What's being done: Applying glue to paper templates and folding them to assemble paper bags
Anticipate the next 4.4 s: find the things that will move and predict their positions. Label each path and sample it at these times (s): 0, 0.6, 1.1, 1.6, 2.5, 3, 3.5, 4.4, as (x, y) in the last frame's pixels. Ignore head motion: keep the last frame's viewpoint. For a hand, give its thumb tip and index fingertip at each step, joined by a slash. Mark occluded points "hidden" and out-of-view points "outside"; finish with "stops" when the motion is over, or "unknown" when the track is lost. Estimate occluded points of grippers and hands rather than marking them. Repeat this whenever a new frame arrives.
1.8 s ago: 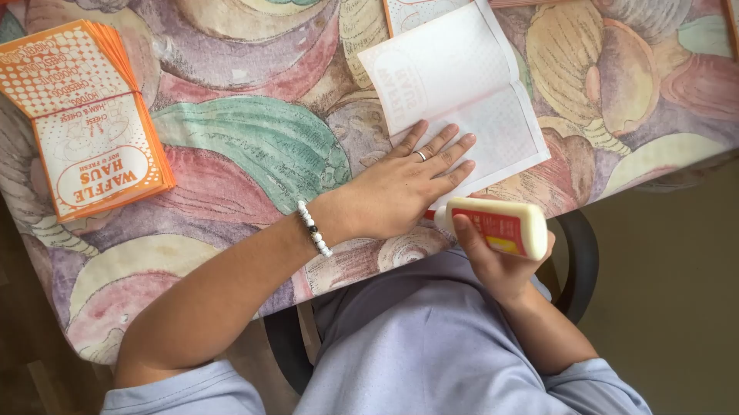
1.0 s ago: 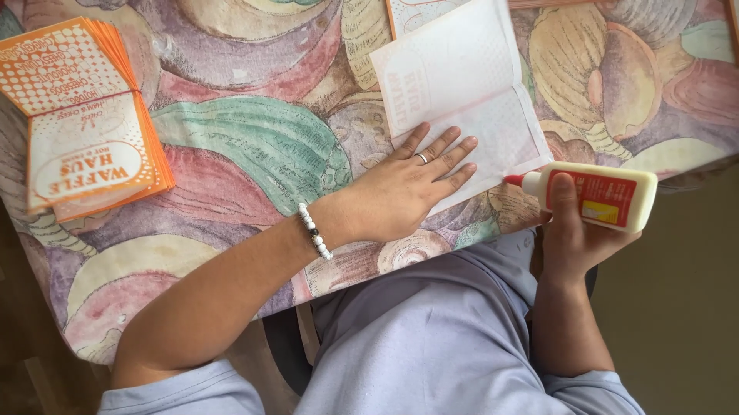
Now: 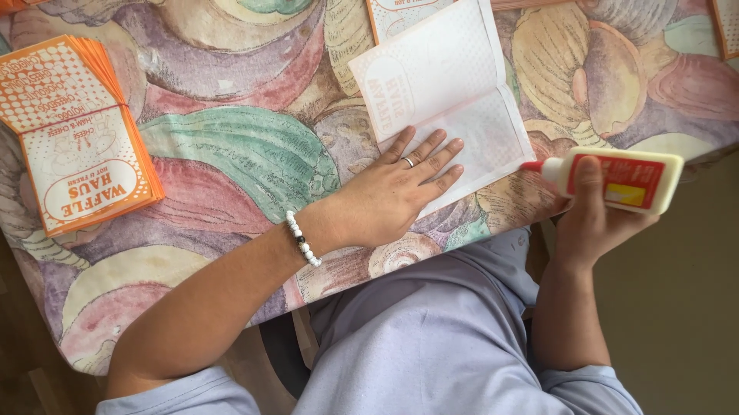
white glue bottle with red nozzle: (612, 180) (646, 167) (652, 136) outside stops
orange and white Waffle Haus paper bag template: (445, 106) (461, 107) (449, 107) (473, 116) (484, 120) (524, 119) (586, 3) (604, 41)
left hand: (423, 205)/(461, 169) (420, 198)/(460, 172) (416, 189)/(409, 82) (417, 174)/(398, 68) (397, 160)/(379, 28) (498, 95)/(508, 41) (496, 20)/outside (535, 35)/(536, 1)
right hand: (591, 154)/(605, 170) (618, 148)/(631, 168) (621, 112)/(628, 117) (518, 122)/(580, 19) (523, 124)/(550, 128) (653, 82)/(531, 111) (734, 51)/outside (602, 37)/outside

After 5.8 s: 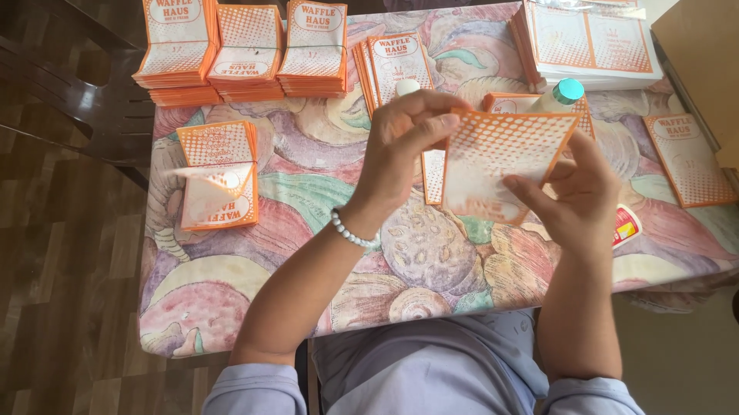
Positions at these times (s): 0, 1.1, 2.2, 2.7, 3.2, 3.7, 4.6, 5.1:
orange and white Waffle Haus paper bag template: (502, 164) (524, 165) (477, 174) (460, 173) (526, 156) (661, 162) (672, 138) (683, 156)
orange and white Waffle Haus paper bag template: (433, 179) (433, 179) (433, 179) (433, 179) (433, 179) (433, 179) (433, 179) (469, 145)
left hand: (456, 123)/(468, 114) (470, 123)/(472, 120) (437, 140)/(439, 138) (438, 141)/(440, 139) (471, 162)/(483, 167) (448, 204)/(456, 174) (451, 216)/(457, 182) (449, 219)/(456, 143)
right hand: (507, 179)/(536, 129) (594, 156)/(664, 111) (597, 175)/(594, 179) (518, 172)/(520, 166) (530, 184)/(558, 158) (697, 162)/(707, 150) (659, 152)/(679, 153) (450, 201)/(485, 186)

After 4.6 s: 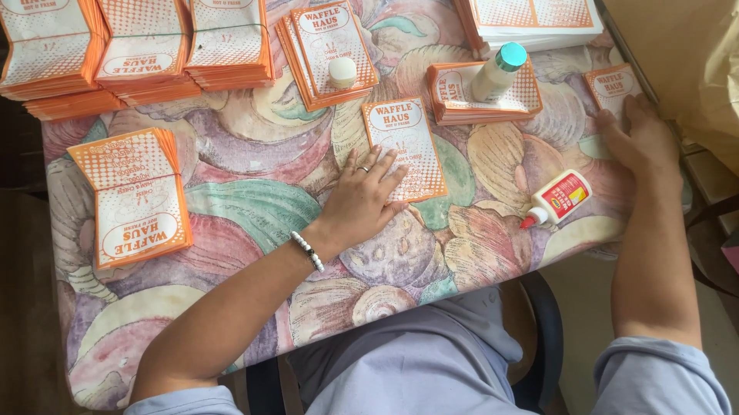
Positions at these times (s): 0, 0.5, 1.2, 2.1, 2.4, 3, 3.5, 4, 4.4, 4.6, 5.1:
white glue bottle with red nozzle: (560, 197) (560, 197) (560, 197) (553, 191) (670, 205) (431, 248) (437, 257) (441, 256) (449, 252) (481, 236) (491, 227)
orange and white Waffle Haus paper bag template: (615, 95) (624, 115) stops
orange and white Waffle Haus paper bag template: (405, 150) (402, 147) (382, 181) (402, 186) (389, 189) (373, 188) (370, 184) stops
left hand: (406, 206)/(408, 168) (404, 210)/(399, 130) (380, 185)/(391, 174) (387, 212)/(410, 196) (377, 249)/(409, 206) stops
right hand: (604, 112)/(622, 110) (403, 190)/(438, 168) (393, 260)/(393, 187) (532, 190)/(557, 183) (668, 186)/(658, 189) (397, 258)/(408, 234) (404, 258)/(413, 242) (408, 252)/(416, 238) (423, 237)/(436, 234) (455, 217)/(471, 225) (467, 210)/(478, 209)

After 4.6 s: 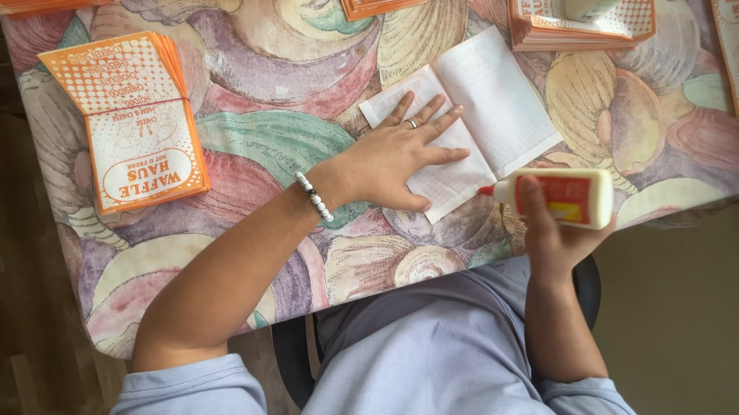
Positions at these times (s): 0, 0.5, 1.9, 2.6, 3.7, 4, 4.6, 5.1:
white glue bottle with red nozzle: (557, 197) (573, 189) (659, 195) (519, 231) (566, 194) (590, 181) (606, 169) (599, 173)
orange and white Waffle Haus paper bag template: (462, 123) (461, 124) (425, 135) stops
left hand: (427, 208)/(469, 154) (425, 207)/(467, 155) (449, 195)/(475, 145) (436, 225)/(460, 180) stops
right hand: (530, 173)/(546, 183) (546, 166)/(557, 164) (653, 195)/(651, 171) (480, 220)/(497, 205) (540, 173)/(555, 168) (562, 160)/(572, 177) (576, 149)/(585, 173) (567, 154)/(575, 162)

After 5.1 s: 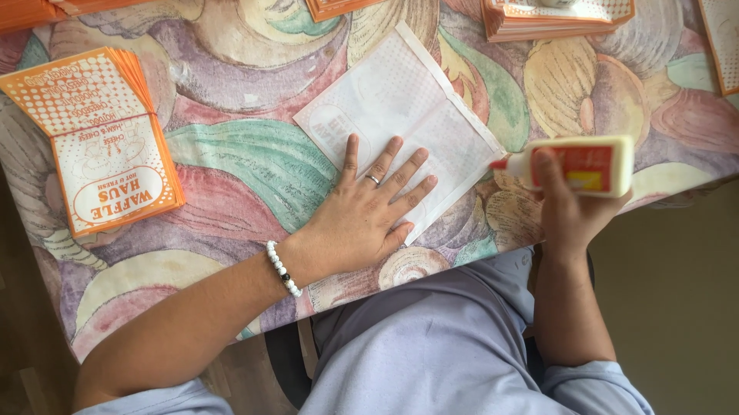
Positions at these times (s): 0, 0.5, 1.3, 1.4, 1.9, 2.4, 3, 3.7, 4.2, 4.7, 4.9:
white glue bottle with red nozzle: (573, 167) (630, 131) (636, 131) stops
orange and white Waffle Haus paper bag template: (401, 131) (406, 133) (447, 175) (451, 182) (461, 249) (471, 211) (476, 207) (480, 242) (495, 200) (472, 209) (484, 190)
left hand: (414, 226)/(436, 180) (412, 225)/(436, 185) (388, 216)/(434, 224) (400, 220)/(433, 230) (420, 170)/(429, 167) (434, 204)/(443, 189) (465, 179)/(468, 156) (472, 202)/(474, 193) (438, 165)/(438, 147) (461, 165)/(453, 171) (445, 147)/(443, 146)
right hand: (545, 146)/(554, 154) (648, 119)/(621, 122) (450, 154)/(478, 110) (473, 166)/(483, 104) (480, 249)/(490, 232) (643, 168)/(579, 86) (505, 188)/(576, 110) (528, 207)/(561, 161) (529, 255)/(559, 126) (500, 227)/(529, 136) (544, 183)/(594, 138)

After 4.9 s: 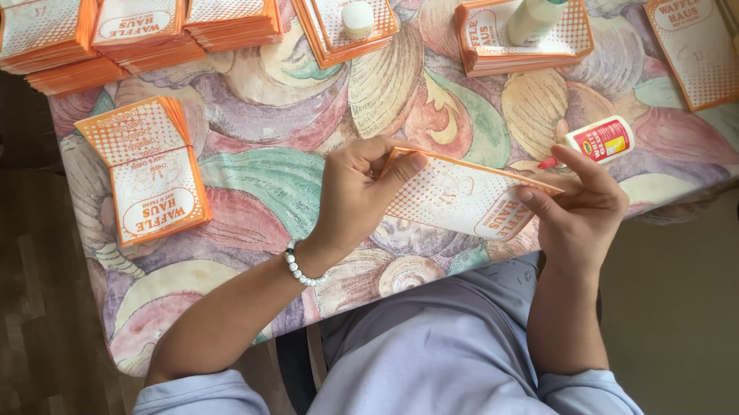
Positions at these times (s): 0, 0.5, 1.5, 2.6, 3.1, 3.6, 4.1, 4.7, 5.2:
orange and white Waffle Haus paper bag template: (464, 196) (466, 193) (459, 184) (459, 183) (455, 179) (546, 133) (674, 56) (667, 53) (654, 58)
left hand: (422, 158)/(423, 159) (420, 157)/(419, 154) (425, 163)/(425, 161) (412, 147)/(413, 143) (417, 161)/(418, 149) (440, 161)/(445, 149) (421, 181)/(427, 165) (425, 186)/(429, 167) (427, 185)/(433, 168)
right hand: (521, 191)/(558, 149) (532, 178)/(567, 147) (488, 181)/(513, 146) (553, 149)/(554, 150) (531, 181)/(534, 177) (521, 167)/(538, 120) (694, 49)/(721, 32) (670, 44)/(714, 35) (661, 44)/(698, 32)

